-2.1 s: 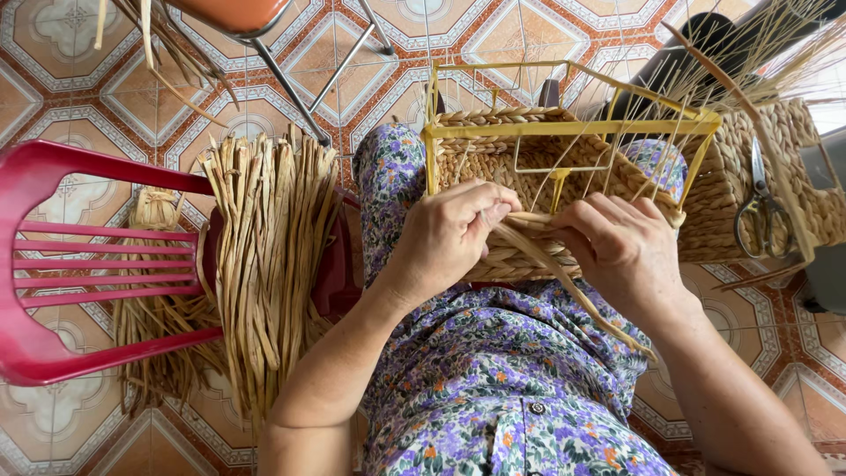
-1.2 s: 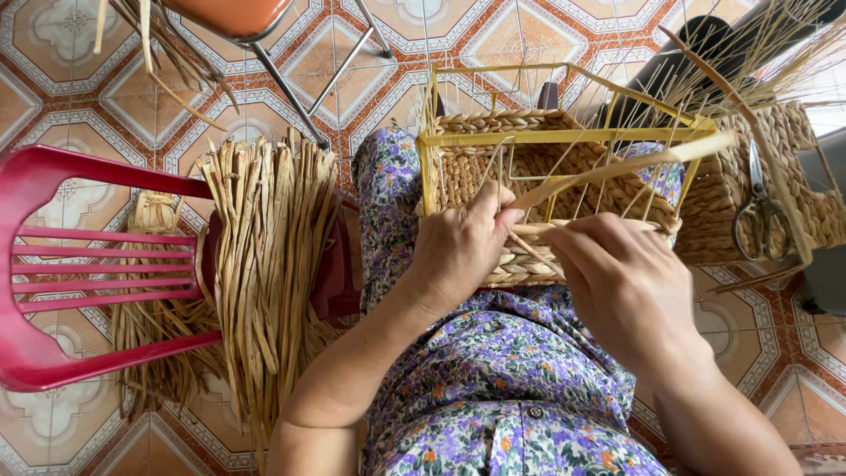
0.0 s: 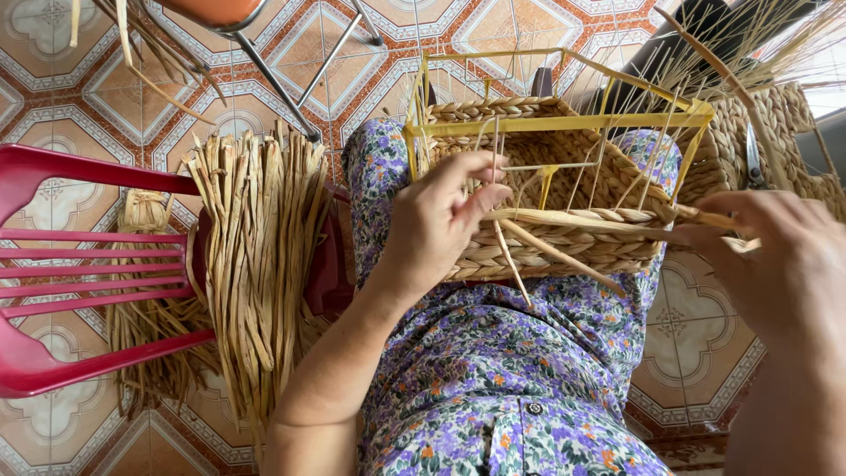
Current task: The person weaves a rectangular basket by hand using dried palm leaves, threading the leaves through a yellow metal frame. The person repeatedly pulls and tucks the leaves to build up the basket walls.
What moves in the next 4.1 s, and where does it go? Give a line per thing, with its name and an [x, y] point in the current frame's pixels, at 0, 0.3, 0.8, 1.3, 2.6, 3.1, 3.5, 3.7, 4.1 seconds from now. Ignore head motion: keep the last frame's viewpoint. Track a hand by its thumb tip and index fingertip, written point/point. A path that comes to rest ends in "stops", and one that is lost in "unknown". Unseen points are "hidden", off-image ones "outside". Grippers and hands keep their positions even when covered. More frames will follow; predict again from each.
dried palm leaf strip: [621, 227] [639, 236] [561, 249] [663, 264] [571, 271] stops
short dried palm leaf strip: [562, 258] [513, 250] [587, 185] [556, 193] [599, 211] hidden hidden hidden hidden
left hand: [499, 190]/[495, 167] [517, 202]/[511, 191] [534, 229]/[521, 224] [526, 199]/[517, 197] [496, 224]/[497, 198] [438, 299]/[414, 203] [435, 294]/[419, 216] [437, 299]/[410, 224] [277, 233]/[274, 228]
right hand: [664, 235]/[699, 216] [516, 295]/[541, 265] [586, 226]/[606, 215] [562, 202]/[558, 183] [605, 211]/[611, 200] [675, 228]/[669, 203] [648, 240]/[641, 214] [660, 248]/[652, 236] [681, 244]/[660, 260]

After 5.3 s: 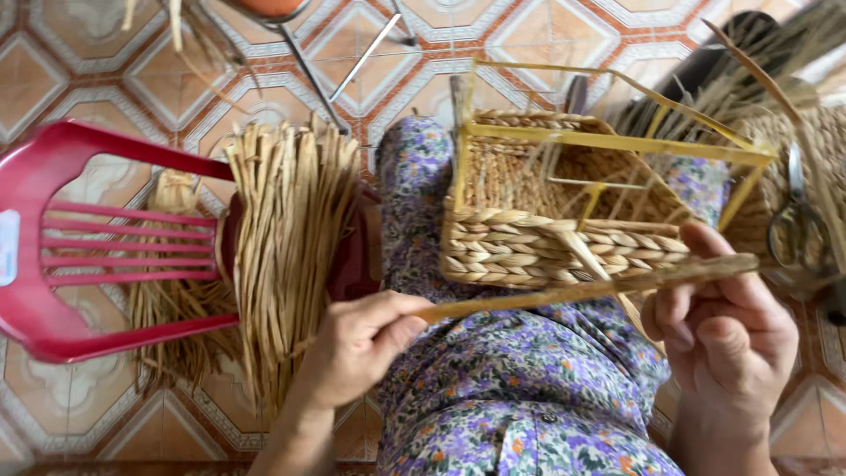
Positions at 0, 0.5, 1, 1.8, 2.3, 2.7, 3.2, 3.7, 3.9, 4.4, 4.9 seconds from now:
long dried palm leaf strip: [568, 294] [746, 324] [802, 348] [685, 276] [628, 240] [754, 253] [766, 183] [755, 139] [725, 253] [720, 250] [700, 258]
dried palm leaf strip: [601, 275] [601, 275] [617, 296] [610, 297] [587, 263] [661, 298] [648, 317] [622, 332] [628, 326] [611, 300] [744, 236]
left hand: [421, 327]/[428, 315] [534, 272]/[544, 251] [562, 216]/[553, 230] [559, 210]/[552, 221] [568, 227]/[578, 198] [594, 232]/[597, 226] [588, 251]/[598, 237] [592, 214]/[608, 206] [613, 237]/[629, 223] [611, 215]/[607, 204] [608, 228]/[595, 226]
right hand: [728, 344]/[704, 264] [844, 345]/outside [652, 276]/[660, 257] [590, 226]/[592, 212] [613, 293]/[626, 281] [747, 299]/[748, 272] [614, 233]/[618, 222] [686, 272]/[704, 227] [743, 287]/[756, 263] [609, 327]/[646, 264] [699, 260]/[704, 245]

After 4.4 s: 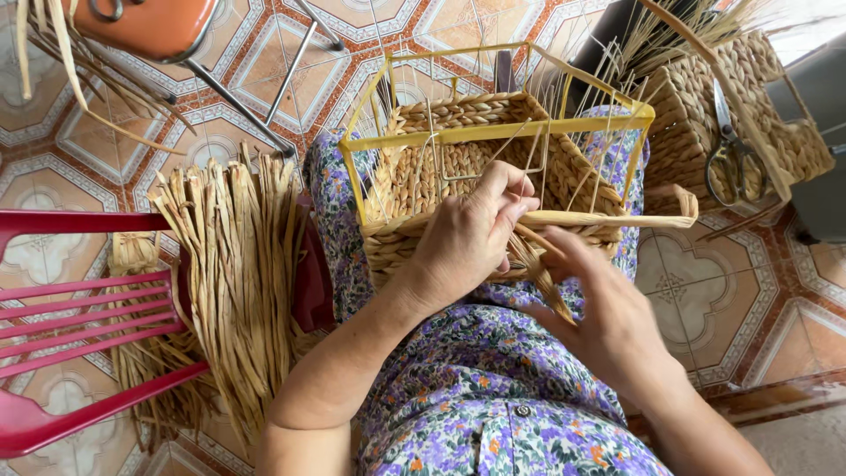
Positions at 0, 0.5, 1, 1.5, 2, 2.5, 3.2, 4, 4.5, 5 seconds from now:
long dried palm leaf strip: [634, 219] [623, 227] [577, 260] [596, 283] [555, 246] [556, 254] [642, 213] [610, 216] [625, 218] [598, 236]
dried palm leaf strip: [549, 284] [664, 194] [663, 272] [586, 218] [587, 229] [588, 240] [599, 269] [594, 266] [608, 233] [710, 164]
left hand: [526, 203]/[520, 191] [531, 212]/[519, 212] [527, 229]/[535, 210] [546, 220]/[555, 208] [548, 203]/[551, 203] [534, 222]/[532, 185] [542, 227]/[543, 215] [555, 205]/[562, 196] [591, 239]/[589, 214] [553, 211]/[563, 200]
right hand: [551, 311]/[572, 243] [599, 247]/[597, 233] [626, 201]/[616, 199] [588, 241]/[622, 206] [565, 242]/[581, 213] [578, 301]/[592, 282] [565, 206]/[583, 193] [645, 217]/[648, 201] [643, 247]/[653, 231] [620, 177]/[622, 165]

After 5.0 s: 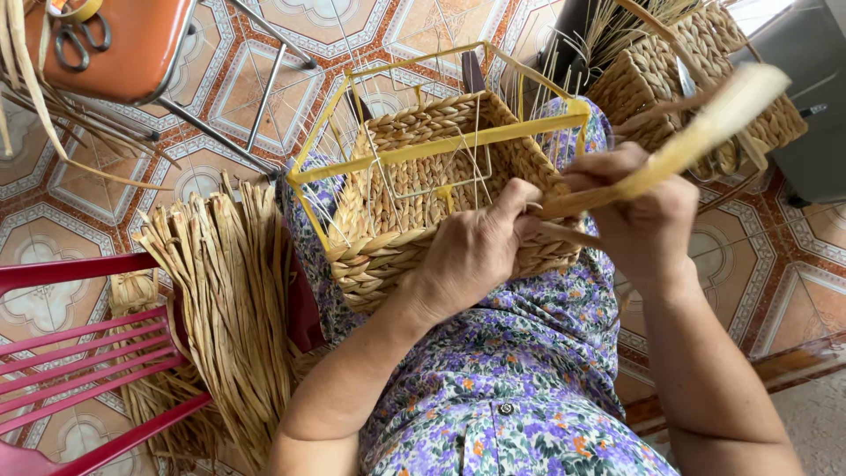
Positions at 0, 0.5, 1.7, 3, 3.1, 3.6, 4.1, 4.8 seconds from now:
long dried palm leaf strip: [571, 235] [602, 265] [599, 138] [700, 199] [704, 235] [610, 209] [666, 141] [564, 170]
dried palm leaf strip: [674, 152] [609, 197] hidden [612, 239] [620, 242] [484, 258] [477, 251] [498, 275]
left hand: [525, 214]/[532, 203] [557, 204]/[573, 179] [581, 236]/[565, 228] [597, 235]/[598, 190] [614, 245]/[612, 190] [582, 202]/[587, 192] [561, 188]/[568, 171] [566, 199]/[539, 191]
right hand: [584, 175]/[586, 162] [615, 210]/[617, 163] [583, 205]/[602, 183] [792, 199]/[801, 192] [795, 268]/[797, 271] [625, 215]/[625, 196] [583, 168]/[591, 163] [579, 210]/[590, 172]

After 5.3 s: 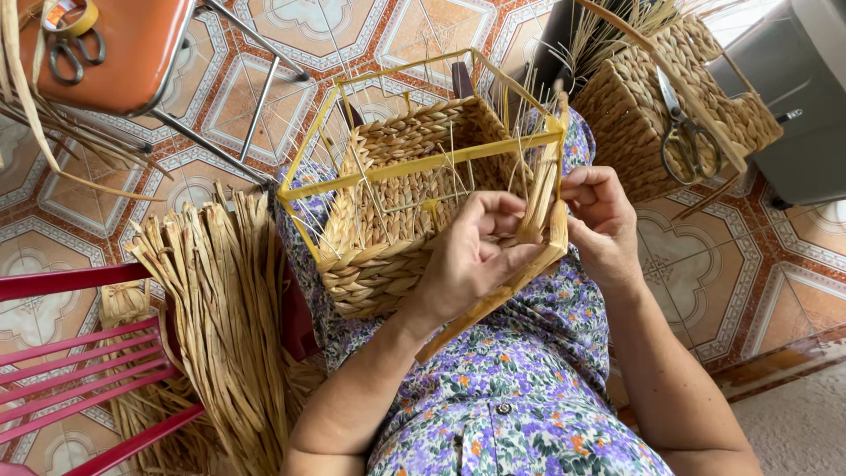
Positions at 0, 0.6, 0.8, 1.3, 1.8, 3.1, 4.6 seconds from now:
woven basket with yellow metal frame: [428, 188] [443, 185] [445, 184] [444, 185] [435, 184] stops
long dried palm leaf strip: [543, 178] [502, 223] [400, 315] [350, 347] [430, 370] [367, 364] [354, 266]
dried palm leaf strip: [496, 297] [508, 290] [508, 290] [496, 254] [697, 139] [514, 213] [495, 210]
left hand: [524, 249]/[518, 215] [487, 322]/[495, 328] [403, 344]/[401, 361] [456, 272]/[480, 264] [562, 218]/[559, 206] [496, 232]/[498, 212] [480, 236]/[480, 221]
right hand: [558, 213]/[571, 181] [569, 212]/[583, 174] [588, 212]/[591, 176] [555, 199]/[553, 175] [567, 185]/[564, 179] [555, 218]/[547, 192] [537, 182]/[552, 158]

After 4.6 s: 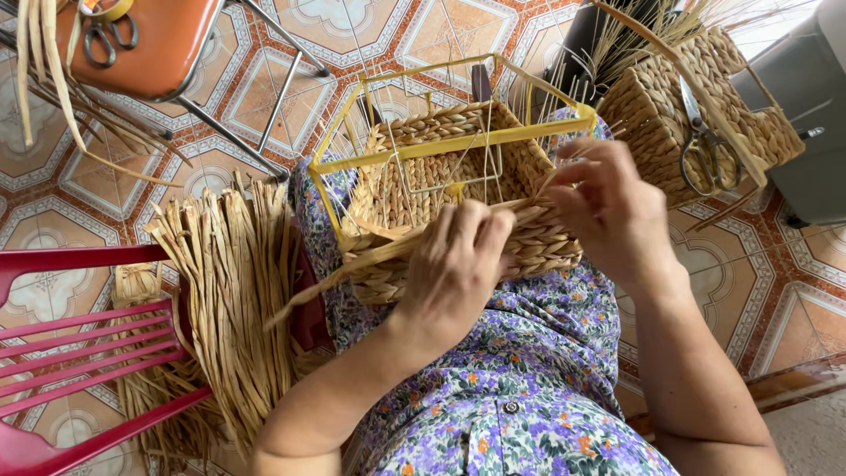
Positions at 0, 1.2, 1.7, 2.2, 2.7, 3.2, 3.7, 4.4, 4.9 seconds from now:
woven basket with yellow metal frame: [452, 178] [455, 184] [465, 182] [461, 180] [461, 182] [463, 180] [463, 185] [472, 185] [470, 182]
long dried palm leaf strip: [370, 258] [361, 311] [476, 255] [345, 330] [415, 182] [362, 277] [320, 268] [481, 244] [473, 243]
dried palm leaf strip: [516, 208] [564, 249] [479, 222] [507, 213] hidden hidden hidden [456, 166] [489, 177]
left hand: [496, 235]/[497, 219] [540, 241]/[534, 224] [453, 238]/[449, 221] [467, 246]/[476, 215] [504, 211]/[502, 204] [483, 264]/[481, 230] [440, 269]/[461, 225] [474, 263]/[466, 249] [471, 215]/[463, 218]
right hand: [557, 184]/[573, 160] [522, 203]/[524, 191] [519, 204]/[525, 190] [524, 214]/[519, 194] [518, 207]/[522, 194] [504, 213]/[497, 203] [517, 196]/[527, 188] [495, 212]/[496, 200] [486, 239]/[478, 212]

